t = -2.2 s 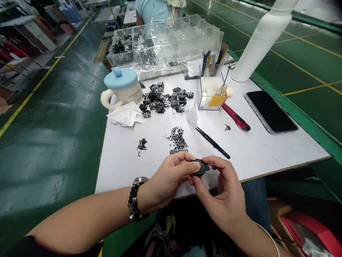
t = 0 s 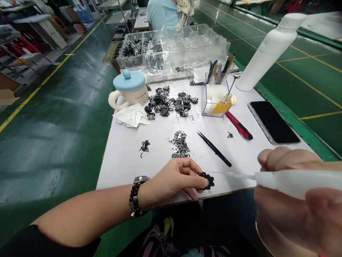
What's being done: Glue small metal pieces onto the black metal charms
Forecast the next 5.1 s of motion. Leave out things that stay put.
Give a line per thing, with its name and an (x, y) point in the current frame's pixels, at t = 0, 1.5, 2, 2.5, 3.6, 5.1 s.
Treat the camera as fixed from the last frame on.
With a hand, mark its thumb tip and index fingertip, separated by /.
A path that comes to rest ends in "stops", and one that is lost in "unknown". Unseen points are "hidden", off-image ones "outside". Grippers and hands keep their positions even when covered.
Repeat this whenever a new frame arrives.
small translucent glue bottle: (299, 183) hidden (284, 214) (273, 129) (193, 119) (193, 119)
thin black applicator stick: (230, 90) (230, 90) (230, 90) (230, 90) (321, 88) hidden
left hand: (212, 185)/(200, 176) (210, 178)/(200, 173) stops

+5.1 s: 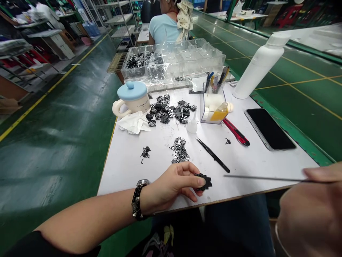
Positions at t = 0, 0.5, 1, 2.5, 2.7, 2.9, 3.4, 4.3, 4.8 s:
thin black applicator stick: hidden (236, 94) (258, 178) (262, 178) (250, 180) (252, 181) (255, 170) (233, 99) (233, 99)
left hand: (208, 183)/(199, 178) (207, 182)/(197, 175) (205, 176)/(196, 171) (210, 189)/(198, 179) (212, 192)/(198, 181) (212, 192)/(199, 182) (212, 191)/(198, 182) (208, 180)/(197, 173) (209, 187)/(200, 180)

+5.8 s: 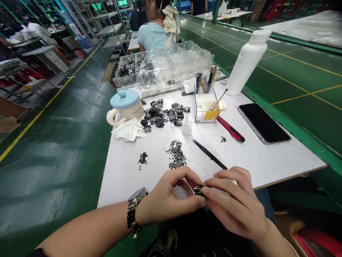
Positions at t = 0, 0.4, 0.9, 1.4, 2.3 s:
black metal charm: (200, 191) (204, 203) (205, 194) (207, 190) (212, 202)
left hand: (205, 201)/(201, 189) (204, 211)/(211, 201) (206, 190)/(201, 190) (202, 178)/(200, 192) (210, 227)/(216, 190)
right hand: (212, 197)/(204, 193) (216, 207)/(206, 212) (207, 200)/(207, 186) (211, 196)/(208, 184) (213, 208)/(217, 198)

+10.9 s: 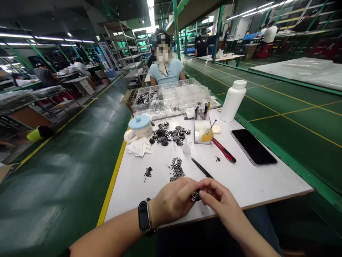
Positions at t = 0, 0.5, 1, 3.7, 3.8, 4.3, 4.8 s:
small translucent glue bottle: (186, 148) (186, 148) (186, 148) hidden hidden hidden (233, 152)
black metal charm with silver details: (196, 195) (196, 186) (194, 184) (198, 188) stops
left hand: (195, 198)/(201, 185) (197, 196)/(200, 181) (198, 195)/(195, 178) (199, 198)/(198, 180) stops
right hand: (198, 191)/(197, 190) (201, 182)/(200, 180) (195, 159)/(198, 152) unknown

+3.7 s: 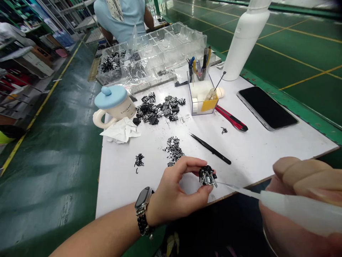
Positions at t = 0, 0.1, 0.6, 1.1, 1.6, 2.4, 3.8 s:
small translucent glue bottle: hidden hidden hidden (270, 116) (182, 122) stops
black metal charm with silver details: (207, 176) (208, 177) (208, 177) (207, 176) (226, 210) (232, 222) (210, 186)
tiny metal piece: hidden hidden hidden hidden hidden (193, 164) (213, 158)
left hand: (211, 188)/(207, 166) (211, 189)/(208, 165) (213, 191)/(209, 166) (210, 187)/(207, 165) (228, 228)/(229, 197) (234, 240)/(237, 208) (216, 204)/(208, 178)

